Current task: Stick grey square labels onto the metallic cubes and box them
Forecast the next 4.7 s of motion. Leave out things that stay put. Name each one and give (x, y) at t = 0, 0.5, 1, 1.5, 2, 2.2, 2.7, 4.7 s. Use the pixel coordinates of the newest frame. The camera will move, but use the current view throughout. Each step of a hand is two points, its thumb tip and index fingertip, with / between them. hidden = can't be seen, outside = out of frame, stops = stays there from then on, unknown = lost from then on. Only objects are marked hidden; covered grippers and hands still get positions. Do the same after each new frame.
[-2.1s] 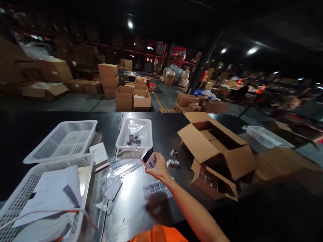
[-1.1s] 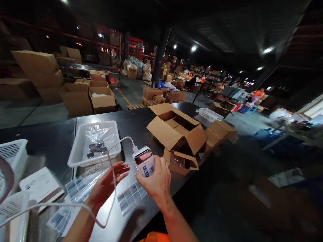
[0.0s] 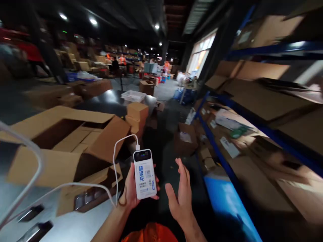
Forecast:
white power bank with cable: (145, 174) (195, 180) (228, 222) (187, 177) (180, 147) (180, 145) (169, 154) hidden
left hand: (136, 163)/(156, 167) (191, 167)/(206, 182) unknown

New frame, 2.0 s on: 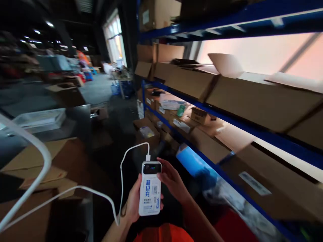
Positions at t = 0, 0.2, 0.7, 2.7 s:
white power bank with cable: (150, 188) (149, 182) (141, 218) hidden
left hand: (143, 174)/(159, 179) (137, 174)/(155, 176) (122, 221)/(142, 201) unknown
right hand: (156, 174)/(155, 163) (148, 171)/(145, 169) (113, 201)/(108, 199) unknown

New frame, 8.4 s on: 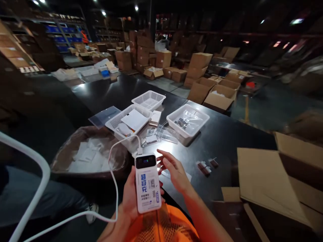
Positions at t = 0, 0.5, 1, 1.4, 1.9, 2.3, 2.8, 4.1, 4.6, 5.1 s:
white power bank with cable: (147, 184) (169, 165) (181, 158) (181, 156) (182, 154) (183, 155) (182, 159) (181, 156) (176, 150) (173, 144)
left hand: (138, 166)/(160, 172) (161, 151)/(177, 158) (173, 148)/(188, 153) (173, 147)/(186, 151) (175, 147)/(185, 150) (174, 148)/(185, 152) (173, 153)/(181, 154) (177, 147)/(187, 153) unknown
right hand: (163, 158)/(156, 151) (184, 158)/(176, 155) (196, 159)/(192, 149) (187, 159)/(186, 145) (191, 157)/(190, 142) (192, 158)/(191, 142) (193, 161)/(189, 151) (197, 159)/(194, 154) (203, 155)/(198, 149) (201, 143)/(200, 140)

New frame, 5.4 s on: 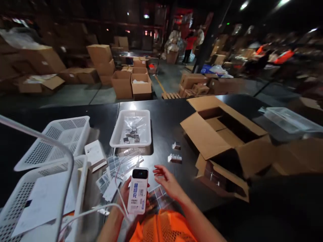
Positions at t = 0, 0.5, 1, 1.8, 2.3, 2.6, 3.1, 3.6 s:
white power bank with cable: (138, 192) (138, 190) (141, 188) (144, 185) (156, 173) (153, 178) (149, 181) (148, 181)
left hand: (135, 178)/(147, 188) (136, 174)/(148, 187) (138, 173)/(152, 180) (142, 170)/(153, 177) unknown
right hand: (155, 176)/(154, 167) (156, 182)/(157, 170) (154, 185)/(155, 172) (162, 186)/(163, 172) (162, 184)/(161, 165) (160, 184)/(158, 164) (157, 186)/(154, 166) (160, 186)/(158, 170)

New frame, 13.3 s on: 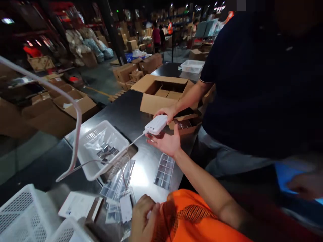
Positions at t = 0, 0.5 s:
white power bank with cable: (156, 124) (128, 150)
left hand: (156, 201)/(157, 218) (124, 216)/(129, 232)
right hand: (174, 123)/(155, 127) (154, 136)/(138, 142)

